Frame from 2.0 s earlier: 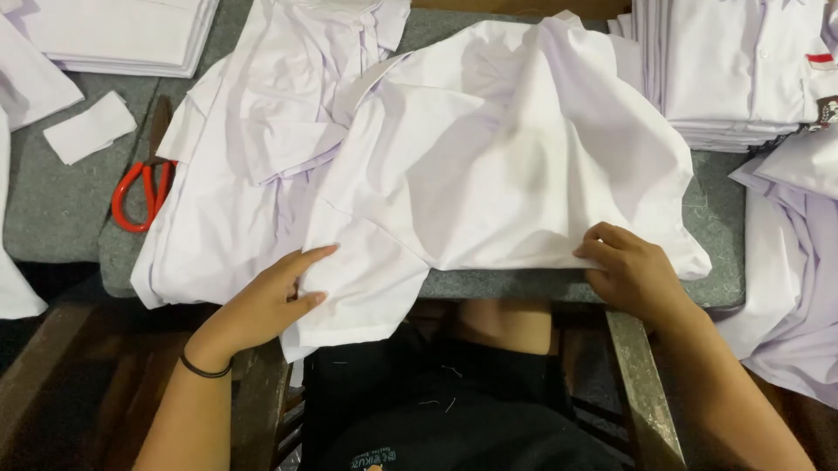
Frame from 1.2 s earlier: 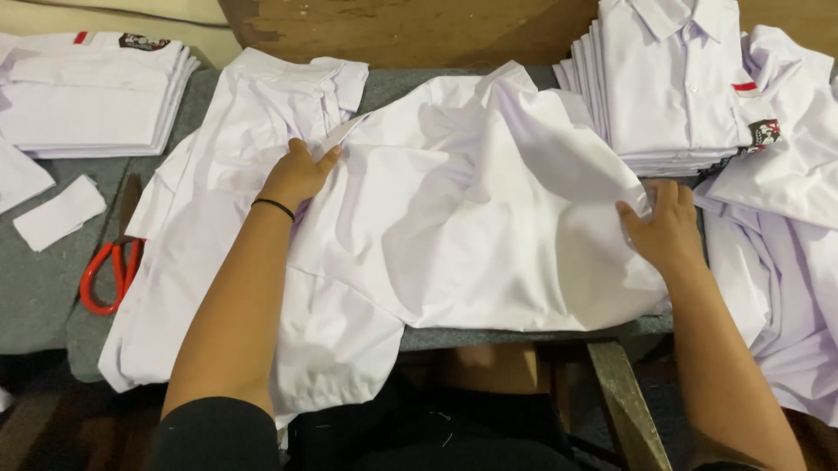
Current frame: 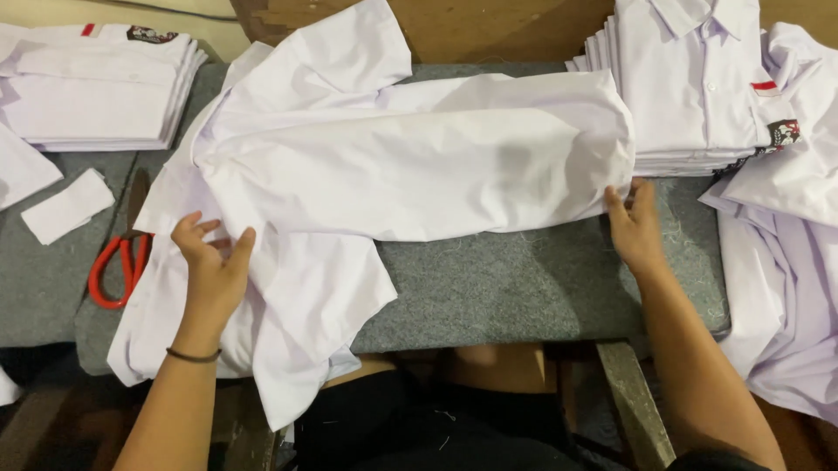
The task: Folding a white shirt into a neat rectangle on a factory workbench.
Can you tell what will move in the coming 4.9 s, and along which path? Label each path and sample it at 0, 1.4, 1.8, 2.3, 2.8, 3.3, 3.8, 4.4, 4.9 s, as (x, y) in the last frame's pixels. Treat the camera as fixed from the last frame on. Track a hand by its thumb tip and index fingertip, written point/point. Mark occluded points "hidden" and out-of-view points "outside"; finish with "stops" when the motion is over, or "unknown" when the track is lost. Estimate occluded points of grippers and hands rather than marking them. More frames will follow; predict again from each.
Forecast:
white short-sleeved shirt: (412, 164) (411, 191) (401, 195) (395, 193) (399, 196) (402, 195) (400, 195) (400, 196) (411, 191)
left hand: (250, 235)/(194, 217) (287, 308)/(277, 280) (334, 296)/(338, 285) (357, 311)/(316, 255) (342, 313)/(309, 263) (312, 272)/(269, 235) (330, 275)/(314, 228) (367, 299)/(365, 253) (398, 379)/(427, 325)
right hand: (613, 187)/(624, 186) (633, 266)/(630, 256) (543, 279)/(538, 262) (543, 276)/(538, 260) (542, 276)/(540, 261) (542, 278)/(540, 261) (542, 276)/(540, 261) (542, 277)/(540, 262) (531, 303)/(532, 276)

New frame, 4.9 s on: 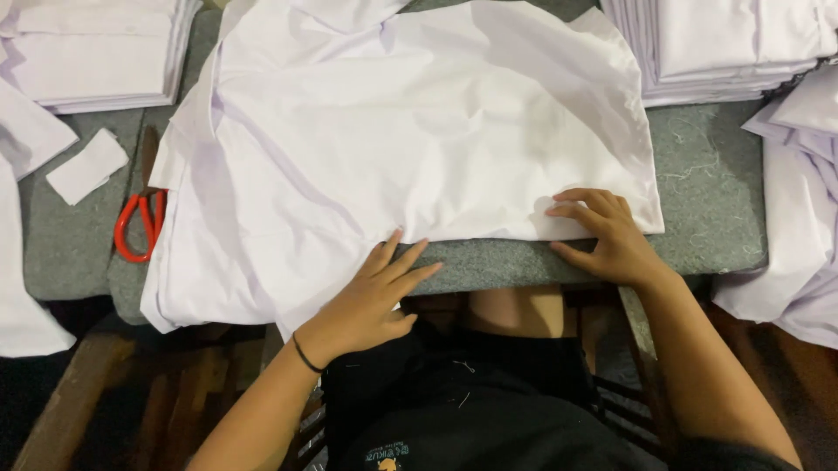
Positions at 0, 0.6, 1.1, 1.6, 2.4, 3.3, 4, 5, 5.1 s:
white short-sleeved shirt: (419, 131) (417, 139) (421, 144) (427, 178) (428, 180) (428, 182) (434, 175) stops
left hand: (414, 322)/(440, 269) (290, 358)/(329, 295) (244, 328)/(279, 309) (264, 334)/(277, 309) (213, 184)/(190, 165) (271, 326)/(287, 311) (200, 235)/(215, 238) (233, 229)/(229, 242) (231, 223)/(224, 229)
right hand: (550, 245)/(550, 216) (631, 237)/(615, 218) (679, 212)/(664, 209) (685, 256)/(671, 252) (643, 156)/(664, 180) (677, 291)/(636, 254) (710, 187)/(713, 216) (658, 198)/(682, 222) (662, 199)/(683, 217)

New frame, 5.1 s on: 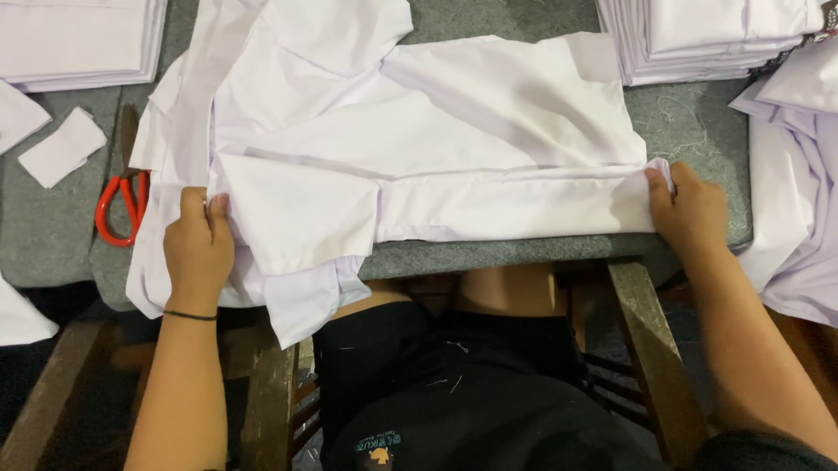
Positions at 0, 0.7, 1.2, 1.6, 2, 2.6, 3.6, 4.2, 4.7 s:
left hand: (219, 200)/(211, 207) (236, 202)/(228, 199) (238, 198)/(240, 195) (266, 198)/(254, 168) (277, 201)/(256, 156) (376, 219)/(370, 181) (273, 128)/(258, 106) (227, 211)/(224, 225) (212, 216)/(210, 227)
right hand: (653, 176)/(674, 193) (644, 176)/(667, 193) (480, 204)/(473, 185) (374, 192)/(347, 177) (382, 132)/(389, 134) (401, 108)/(406, 106) (412, 142)/(408, 124) (648, 200)/(670, 202) (673, 197)/(679, 197)

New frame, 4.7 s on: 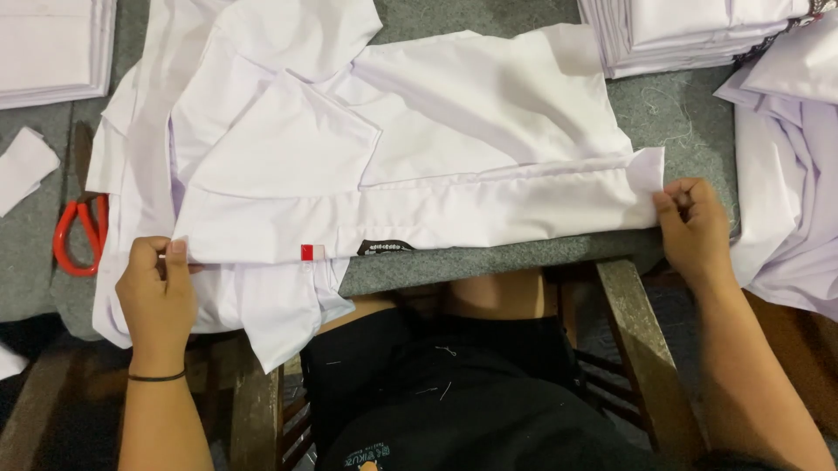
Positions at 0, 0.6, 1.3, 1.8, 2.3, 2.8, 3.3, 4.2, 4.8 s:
white short-sleeved shirt: (397, 147) (400, 163) (390, 175) (386, 175) (386, 174) (372, 176) (380, 172) (358, 172) (383, 166)
left hand: (176, 243)/(175, 254) (192, 274)/(187, 284) (167, 282)/(165, 289) (178, 292)/(185, 280) (187, 289)/(180, 314) (292, 228)/(276, 194) (315, 225)/(287, 181) (246, 190)/(219, 135) (238, 206)/(244, 178)
right hand: (660, 195)/(666, 195) (658, 205)/(660, 199) (653, 210)/(661, 200) (651, 206)/(663, 209) (667, 206)/(673, 209) (412, 154)/(415, 145) (312, 141)/(316, 134) (286, 219)/(273, 213) (343, 191)/(332, 188)

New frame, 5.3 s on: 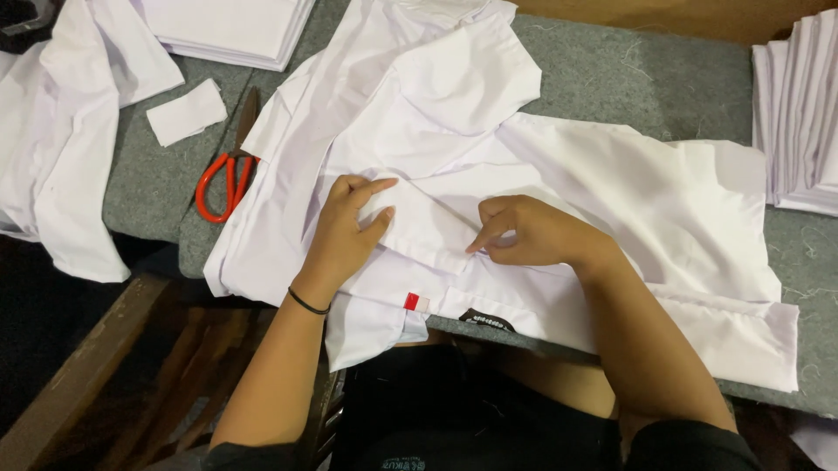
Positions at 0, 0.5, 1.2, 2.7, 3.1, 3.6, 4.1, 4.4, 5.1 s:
white short-sleeved shirt: (526, 222) (525, 223) (526, 224) (532, 230) (541, 226) (543, 238) (528, 250) (513, 243) (504, 228)
left hand: (388, 214)/(394, 186) (402, 213)/(395, 174) (370, 199)/(373, 175) (420, 197)/(420, 158) (398, 104)/(368, 111) (347, 140)/(323, 164) (365, 137)/(345, 114) (407, 121)/(386, 101) (338, 74)/(339, 81)
right hand: (489, 250)/(477, 252) (433, 263)/(410, 222) (445, 276)/(417, 247) (601, 168)/(589, 157) (754, 219)/(768, 233) (771, 221)/(768, 237) (743, 184)/(767, 189) (713, 152)/(733, 151) (725, 130)/(729, 137)

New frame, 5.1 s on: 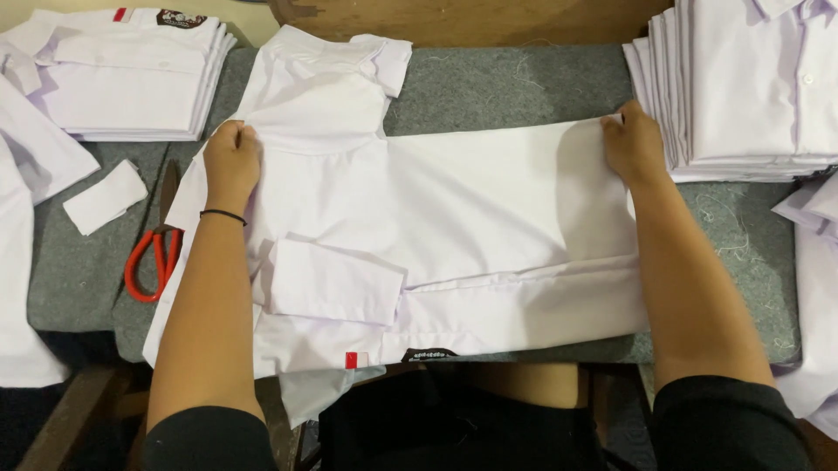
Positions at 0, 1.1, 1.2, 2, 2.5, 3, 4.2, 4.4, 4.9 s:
white short-sleeved shirt: (439, 242) (434, 243) (433, 245) (433, 247) (433, 251) (433, 244) (450, 269) (450, 273) (450, 276)
left hand: (249, 129)/(252, 134) (289, 88)/(319, 54) (325, 81)/(328, 68) (301, 51)/(302, 22) (393, 100)/(393, 98) (273, 142)/(247, 126) (236, 246)/(238, 246) (235, 271)/(238, 282) (218, 243)/(218, 215)
right hand: (611, 118)/(617, 123) (599, 123)/(607, 132) (597, 122)/(608, 130) (601, 123)/(609, 129) (599, 122)/(610, 130) (615, 134)/(609, 124) (669, 214)/(667, 214) (670, 230)/(653, 225) (682, 176)/(685, 183)

